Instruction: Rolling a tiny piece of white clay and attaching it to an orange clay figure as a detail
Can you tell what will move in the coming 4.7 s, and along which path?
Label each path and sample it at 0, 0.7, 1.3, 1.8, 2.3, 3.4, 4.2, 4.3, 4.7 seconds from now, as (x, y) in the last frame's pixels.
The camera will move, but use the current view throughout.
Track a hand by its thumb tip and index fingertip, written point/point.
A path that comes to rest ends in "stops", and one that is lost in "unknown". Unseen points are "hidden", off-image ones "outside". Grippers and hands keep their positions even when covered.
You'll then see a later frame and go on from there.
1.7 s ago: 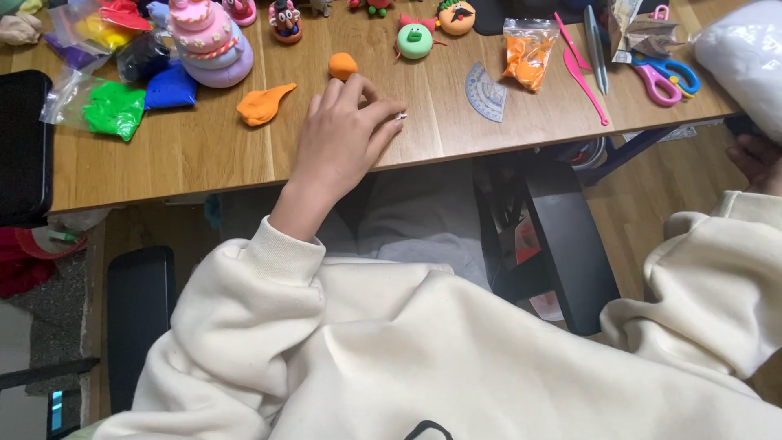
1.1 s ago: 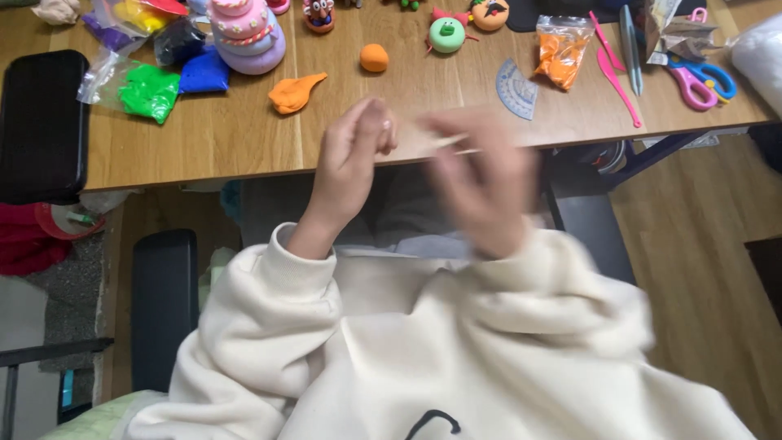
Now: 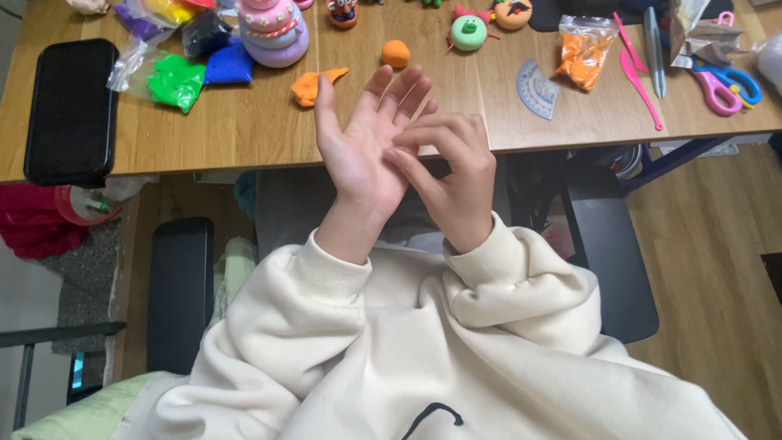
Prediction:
tiny white clay piece: hidden hidden hidden hidden hidden (382, 172) (403, 170) (406, 170) (397, 174)
left hand: (322, 82)/(386, 78) (233, 94)/(318, 38) (229, 101)/(305, 41) (230, 100)/(303, 47) (225, 101)/(301, 44) (275, 105)/(343, 69) (409, 171)/(408, 165) (406, 171)/(405, 166) (398, 172)/(395, 172)
right hand: (390, 147)/(400, 146) (366, 216)/(345, 149) (369, 219)/(347, 161) (368, 213)/(344, 165) (370, 218)/(351, 160) (388, 171)/(380, 166) (420, 159)/(413, 174) (426, 155)/(412, 171) (414, 168)/(403, 165)

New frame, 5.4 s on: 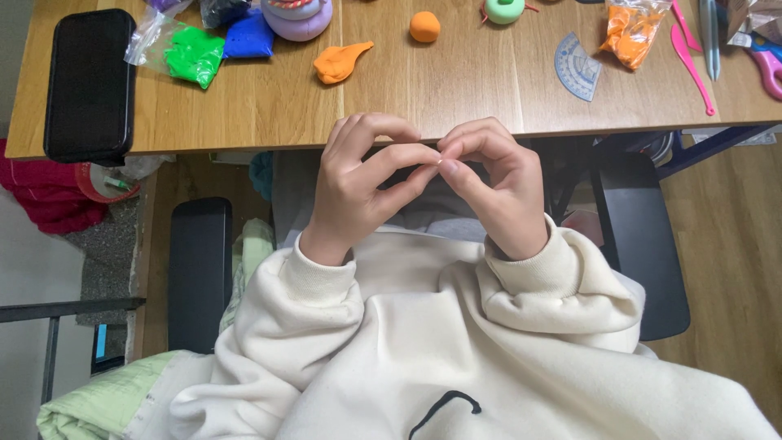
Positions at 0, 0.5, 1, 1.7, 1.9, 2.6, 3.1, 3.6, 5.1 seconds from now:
tiny white clay piece: (439, 163) hidden hidden (454, 143) (456, 146) (436, 153) (454, 138) (471, 123) hidden
left hand: (435, 161)/(435, 157) (430, 164)/(430, 164) (416, 159)/(415, 161) (425, 149)/(425, 144) (429, 152)/(426, 148) (426, 151)/(428, 149) (418, 140)/(422, 127) (409, 134)/(420, 121) (396, 126)/(406, 140)
right hand: (441, 161)/(443, 159) (439, 164)/(440, 163) (470, 142)/(469, 149) (457, 144)/(448, 141) (451, 150)/(449, 148) (439, 153)/(439, 145) (480, 126)/(463, 123) (472, 125)/(454, 115) (475, 123)/(460, 127)

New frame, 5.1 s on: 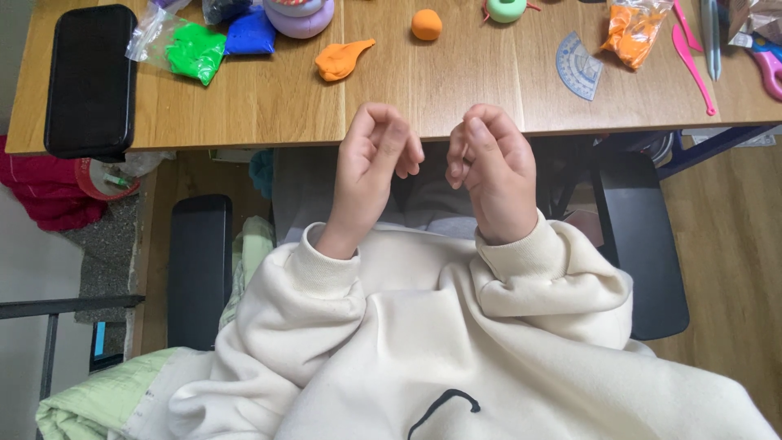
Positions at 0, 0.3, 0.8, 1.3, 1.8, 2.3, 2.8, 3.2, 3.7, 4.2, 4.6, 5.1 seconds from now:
left hand: (400, 119)/(409, 134) (414, 124)/(426, 128) (410, 37)/(407, 77) (421, 64)/(431, 61) (423, 66)/(407, 77) (427, 73)/(422, 78) (422, 83)/(413, 79) (413, 82)/(413, 69) (341, 61)/(385, 26) (257, 66)/(366, 5) (264, 70)/(374, 8) (290, 67)/(385, 24)
right hand: (479, 118)/(463, 122) (479, 116)/(462, 117) (476, 26)/(465, 58) (453, 59)/(457, 63) (468, 49)/(469, 65) (455, 55)/(454, 61) (461, 51)/(467, 60) (458, 54)/(456, 72) (402, 120)/(400, 117) (383, 230)/(359, 148) (385, 218)/(362, 139) (423, 115)/(420, 112)

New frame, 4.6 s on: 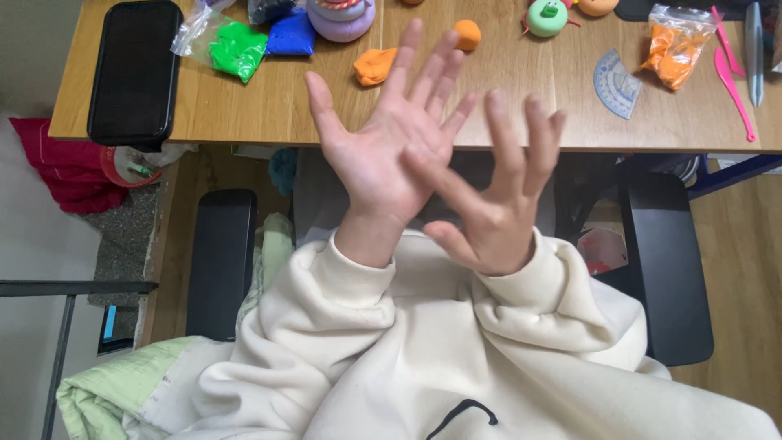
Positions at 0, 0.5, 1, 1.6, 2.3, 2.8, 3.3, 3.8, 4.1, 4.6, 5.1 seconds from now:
left hand: (316, 77)/(424, 21) (338, 75)/(433, 37) (307, 75)/(377, 36) (302, 75)/(373, 40) (297, 75)/(368, 40) (300, 76)/(371, 41) (302, 76)/(371, 41) (297, 44)/(372, 6) outside outside outside
right hand: (423, 230)/(404, 150) (466, 130)/(463, 126) (513, 124)/(518, 99) (511, 129)/(521, 106) (517, 126)/(525, 106) (511, 129)/(515, 111) (516, 133)/(526, 108) (520, 115)/(525, 96) (524, 72)/(533, 75) (529, 59)/(540, 24) (523, 92)/(545, 32)

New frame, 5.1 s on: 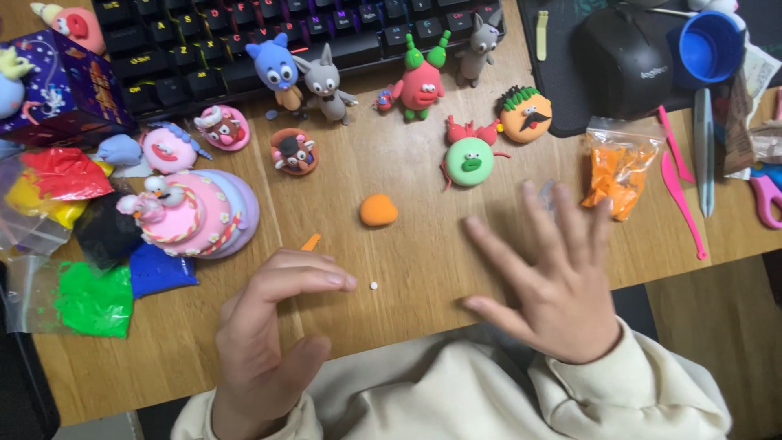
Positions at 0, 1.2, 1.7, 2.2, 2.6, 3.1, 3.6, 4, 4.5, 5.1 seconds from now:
tiny white clay piece: hidden hidden hidden (412, 242) (429, 243) (469, 206) (470, 190) (442, 188) (465, 198) (495, 212)
left hand: (325, 336)/(334, 286) (410, 267)/(387, 276) (407, 272)/(384, 279) (394, 268)/(382, 222) (394, 259)/(392, 226) (383, 256)/(379, 221) (372, 255)/(375, 231) (336, 276)/(339, 248) (277, 303)/(306, 263) (381, 239)/(389, 220)
right hand: (460, 298)/(471, 217) (488, 301)/(485, 223) (607, 316)/(531, 223) (525, 229)/(402, 241) (455, 249)/(414, 240) (485, 200)/(460, 211) (487, 178)/(469, 197) (454, 176)/(445, 195) (479, 191)/(462, 200) (516, 197)/(486, 218)

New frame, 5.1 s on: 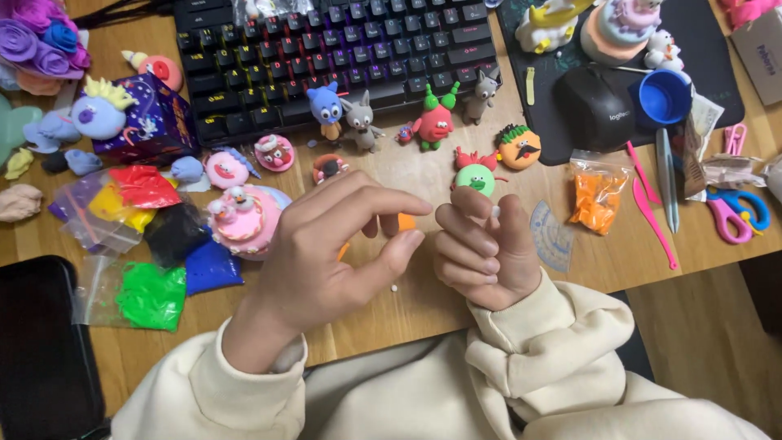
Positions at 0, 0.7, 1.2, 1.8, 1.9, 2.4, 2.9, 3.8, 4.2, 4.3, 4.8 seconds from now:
tiny white clay piece: (496, 213) (479, 255) (454, 258) (453, 252) (450, 249) (437, 253) (431, 263) (454, 255) (454, 250) (454, 250) hidden
left hand: (414, 227)/(421, 212) (471, 276)/(480, 246) (457, 255)/(458, 252) (459, 256)/(454, 242) (456, 252)/(456, 237) (449, 248)/(443, 242) (442, 252)/(441, 252) (452, 259)/(461, 238) (452, 254)/(461, 236) (451, 250)/(462, 237) (454, 259)/(453, 218)
right hand: (512, 200)/(489, 218) (496, 241)/(473, 262) (475, 245)/(445, 258) (461, 243)/(454, 248) (459, 240)/(455, 245) (488, 228)/(456, 234) (482, 239)/(447, 247) (474, 243)/(453, 244) (470, 246)/(452, 242) (462, 248)/(451, 242) (467, 236)/(458, 237)

